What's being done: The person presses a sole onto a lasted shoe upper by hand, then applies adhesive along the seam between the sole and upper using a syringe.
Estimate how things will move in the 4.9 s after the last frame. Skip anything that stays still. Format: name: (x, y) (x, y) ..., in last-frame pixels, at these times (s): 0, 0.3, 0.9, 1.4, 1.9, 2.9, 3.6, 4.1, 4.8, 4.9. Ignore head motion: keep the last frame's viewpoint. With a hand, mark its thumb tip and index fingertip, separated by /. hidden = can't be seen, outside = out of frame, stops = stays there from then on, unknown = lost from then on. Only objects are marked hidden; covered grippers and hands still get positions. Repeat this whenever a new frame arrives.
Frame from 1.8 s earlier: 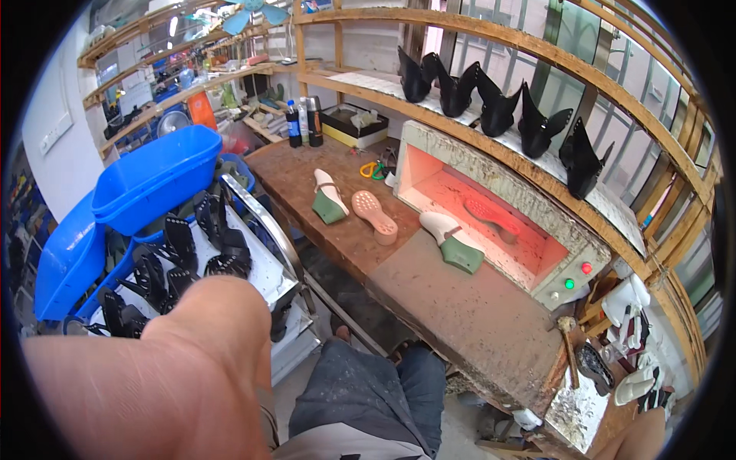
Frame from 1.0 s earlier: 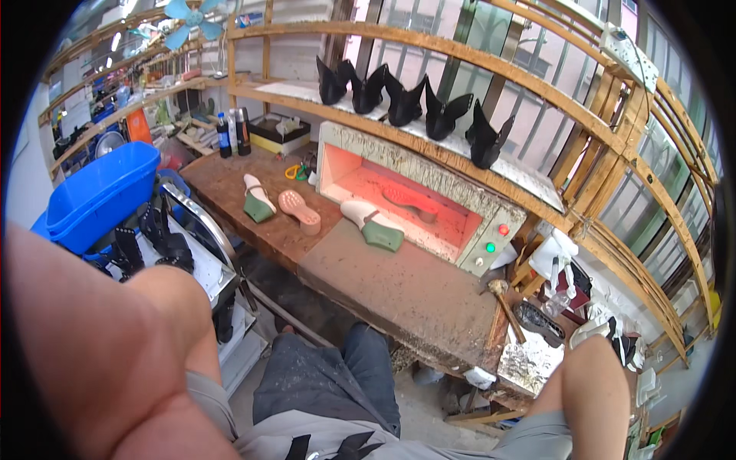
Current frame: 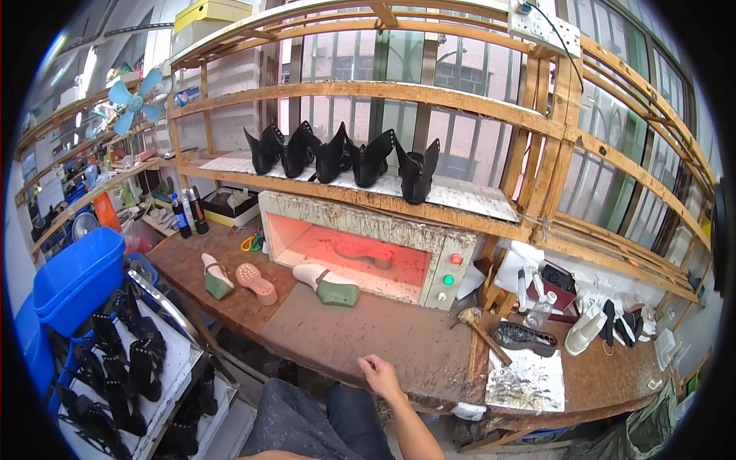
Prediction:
white shoe upper on green last: (216, 277) (216, 277) (216, 277) (216, 277) (216, 277) (216, 277) (216, 277) (220, 279) (290, 286) (324, 299)
left hand: outside outside (342, 444)/(340, 445) (344, 401)/(344, 408) (333, 411)/(331, 410) outside (263, 375)/(259, 369) (227, 270)/(205, 271) (300, 282)/(275, 276) (331, 303)/(312, 295)
right hand: (360, 361)/(361, 364) (359, 360)/(363, 359) (360, 364)/(363, 364) (372, 364)/(376, 367) (375, 359)/(379, 365) (363, 361)/(367, 364) (367, 361)/(371, 363) (366, 361)/(370, 362) (316, 345)/(338, 317) (344, 336)/(367, 321)

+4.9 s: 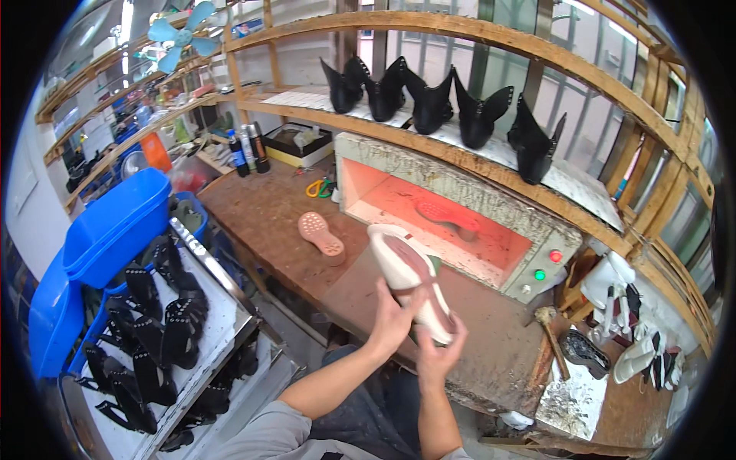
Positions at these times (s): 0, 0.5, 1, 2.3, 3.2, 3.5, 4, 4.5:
white shoe upper on green last: (412, 283) (481, 306) (419, 282) stops
white shoe upper on green last: (430, 260) (406, 257) (386, 340) (360, 450) (370, 432) (364, 395) (360, 363) (378, 388)
left hand: (421, 291)/(396, 272) (389, 224)/(370, 238) (378, 319)/(392, 299) (368, 412)/(381, 422) (367, 445)/(379, 418) (366, 407)/(375, 386) (353, 372)/(345, 340) (372, 363)/(376, 353)
right hand: (424, 327)/(453, 314) (511, 324)/(511, 325) (441, 284)/(460, 274) (376, 424)/(366, 401) (382, 423)/(397, 395) (374, 407)/(387, 378) (376, 427)/(412, 396) (429, 316)/(455, 295)

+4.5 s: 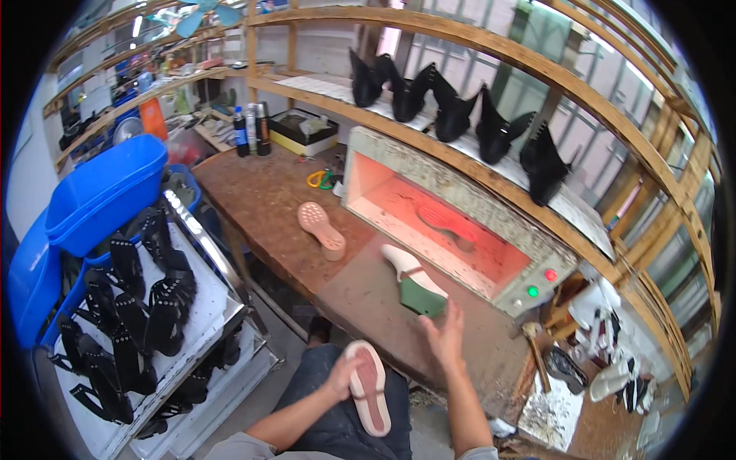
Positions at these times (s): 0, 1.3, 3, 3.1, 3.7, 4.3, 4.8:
white shoe upper on green last: (368, 388) (366, 383) (366, 383) (366, 383) (366, 383) (348, 397) (347, 399)
tan heeled sole: (321, 230) (326, 234) (443, 220) stops
tan heeled sole: (447, 228) (453, 239) (453, 257) (453, 258) (458, 231) (408, 280) (400, 320)
left hand: (363, 362)/(366, 352) (316, 238)/(315, 240) (427, 280)/(440, 266) (414, 287)/(432, 273) (413, 314)/(424, 293) (352, 358)/(344, 358) (339, 366)/(340, 352)
right hand: (424, 319)/(450, 301) (456, 256)/(469, 255) (458, 283)/(474, 268) (459, 284)/(475, 268) (468, 267)/(482, 253) (437, 315)/(449, 288) (352, 436)/(377, 398)

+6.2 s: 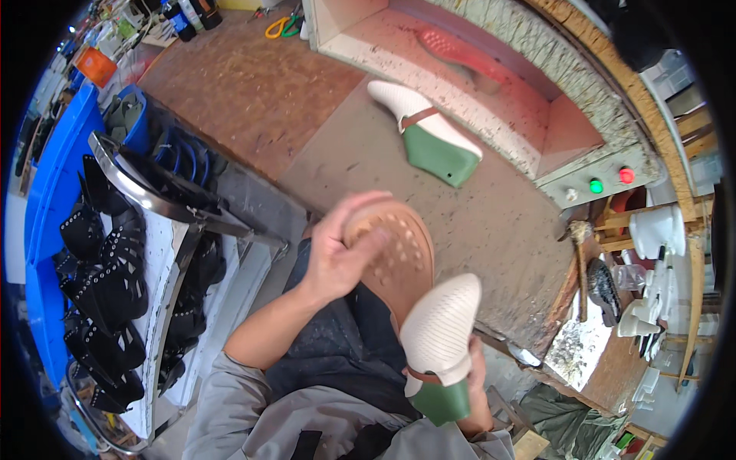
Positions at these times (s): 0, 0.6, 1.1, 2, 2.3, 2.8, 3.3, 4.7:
white shoe upper on green last: (440, 345) (384, 356) (383, 369) (384, 367) (384, 369) (374, 380) (366, 391) (369, 410)
tan heeled sole: (393, 258) (376, 288) (370, 306) (372, 323) (372, 326) (365, 338) (355, 355) (373, 373)
left hand: (381, 231)/(377, 196) (347, 294)/(394, 263) (348, 351)/(394, 285) (358, 357)/(395, 296) (362, 361)/(395, 298) (372, 361)/(385, 303) (363, 381)/(378, 321) (373, 415)/(383, 366)
right hand: (474, 335)/(431, 324) (409, 346)/(390, 337) (409, 355)/(387, 344) (408, 360)/(388, 348) (412, 361)/(387, 350) (402, 375)/(381, 354) (389, 392)/(375, 366) (393, 411)/(375, 377)

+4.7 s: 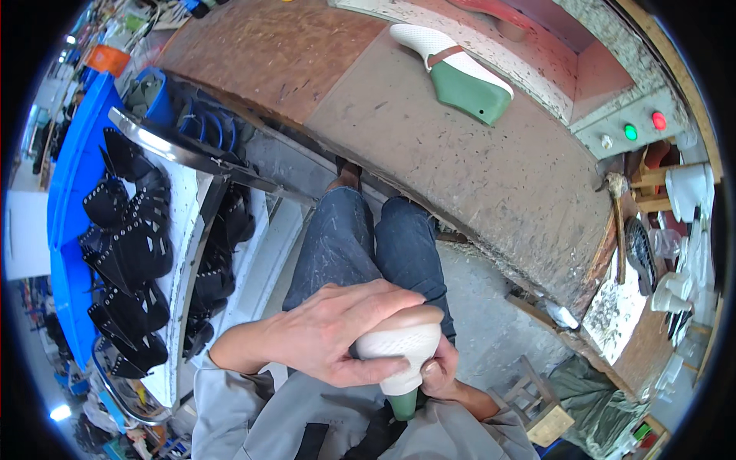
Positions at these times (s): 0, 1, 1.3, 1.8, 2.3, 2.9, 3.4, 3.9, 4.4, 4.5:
white shoe upper on green last: (399, 362) (459, 339) (427, 336) (437, 342) (443, 342) (444, 343) (447, 346) (460, 348) (454, 376) (450, 376)
tan heeled sole: (405, 319) (425, 296) (385, 310) (398, 316) (405, 317) (407, 319) (411, 324) (417, 339) (415, 363) (411, 363)
left hand: (403, 362)/(417, 299) (339, 328)/(370, 276) (357, 276)/(399, 279) (377, 294)/(402, 292) (388, 294)/(410, 297) (388, 290)/(413, 299) (392, 291)/(424, 303) (408, 361)/(421, 303) (415, 393)/(425, 339) (417, 392)/(424, 338)
right hand: (425, 364)/(407, 326) (467, 354)/(487, 293) (417, 362)/(435, 309) (421, 363)/(442, 313) (427, 364)/(445, 310) (427, 365)/(446, 310) (428, 366)/(451, 318) (438, 380)/(458, 319) (432, 394)/(454, 348) (430, 393)/(453, 347)

